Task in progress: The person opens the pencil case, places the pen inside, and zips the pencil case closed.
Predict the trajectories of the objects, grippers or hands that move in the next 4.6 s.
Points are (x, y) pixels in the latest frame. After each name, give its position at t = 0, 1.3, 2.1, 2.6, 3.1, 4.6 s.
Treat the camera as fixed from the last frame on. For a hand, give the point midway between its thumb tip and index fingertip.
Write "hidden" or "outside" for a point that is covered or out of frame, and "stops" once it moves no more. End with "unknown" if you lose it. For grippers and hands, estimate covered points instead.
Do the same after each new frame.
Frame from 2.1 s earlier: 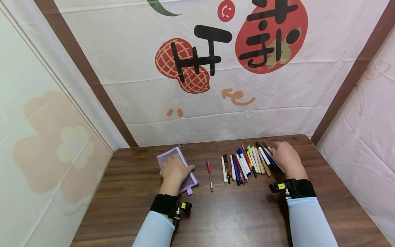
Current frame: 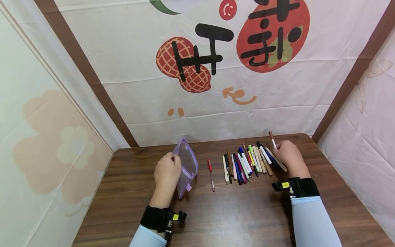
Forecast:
purple mesh pencil case: (186, 167) (190, 164) (196, 166) (197, 167) (197, 166) (193, 167)
white marker with brown cap: (273, 143) (233, 138) (207, 155) (199, 165) hidden hidden
left hand: (168, 157) (172, 158) (179, 160) (181, 161) (178, 160) (174, 159)
right hand: (266, 151) (225, 138) (200, 154) (195, 161) (208, 152) (266, 151)

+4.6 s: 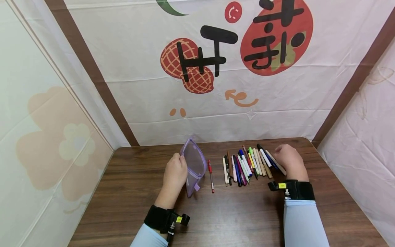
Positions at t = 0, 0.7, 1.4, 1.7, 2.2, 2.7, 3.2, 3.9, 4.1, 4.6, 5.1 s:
cream pen: (276, 162) (276, 162) (276, 162) (276, 161) (275, 153) (252, 140) (228, 144) (206, 156) (202, 159) (192, 176) (192, 176)
right hand: (267, 154) (267, 161) (268, 163) (268, 163) (267, 153) (243, 140) (219, 144) (198, 155) (195, 158) (204, 154) (233, 145)

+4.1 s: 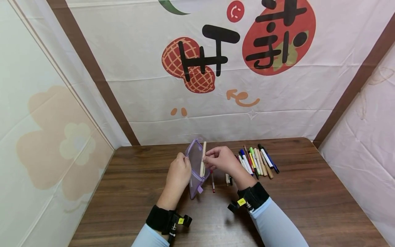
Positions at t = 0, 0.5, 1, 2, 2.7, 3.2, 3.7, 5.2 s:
cream pen: (203, 159) (193, 177) stops
blue and black pen: (272, 161) (272, 161) (272, 161) (272, 161) (270, 159) (270, 158) (270, 155) (218, 146)
right hand: (196, 157) (205, 154) (234, 145) (264, 156) (261, 161) (261, 162) (264, 159) (210, 147)

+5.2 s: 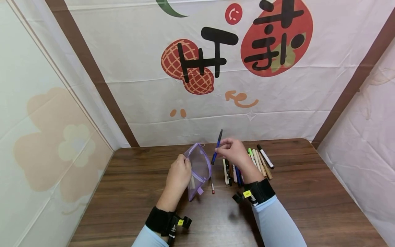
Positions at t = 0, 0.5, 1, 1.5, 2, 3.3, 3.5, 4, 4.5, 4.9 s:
blue and black pen: (217, 147) (206, 161) (194, 171) stops
white marker with black cap: (265, 156) (265, 156) (265, 156) (265, 156) hidden (265, 158) (265, 158) (266, 158) (266, 152) (259, 146)
right hand: (209, 148) (197, 158) (199, 160) (224, 146) (250, 146) (259, 158) (259, 159) (259, 163) (257, 155) (250, 148)

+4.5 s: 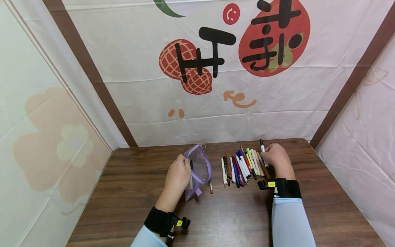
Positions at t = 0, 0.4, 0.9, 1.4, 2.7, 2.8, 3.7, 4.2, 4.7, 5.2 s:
white marker with black cap: (264, 152) (257, 146) (248, 141) (231, 140) (196, 171) stops
right hand: (255, 154) (248, 148) (239, 143) (223, 143) (203, 158) (210, 155) (251, 158) (254, 159) (254, 163) (255, 164)

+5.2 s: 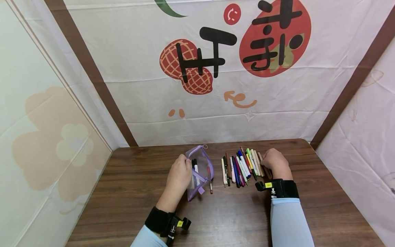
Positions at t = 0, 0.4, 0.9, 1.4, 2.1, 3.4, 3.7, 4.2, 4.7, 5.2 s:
tan brown pen: (265, 165) (265, 163) (253, 153) (232, 150) (204, 161) hidden hidden hidden hidden hidden
right hand: (255, 164) (255, 161) (245, 148) (225, 145) (197, 159) (232, 147) (242, 150) (250, 155) (251, 159) (252, 163)

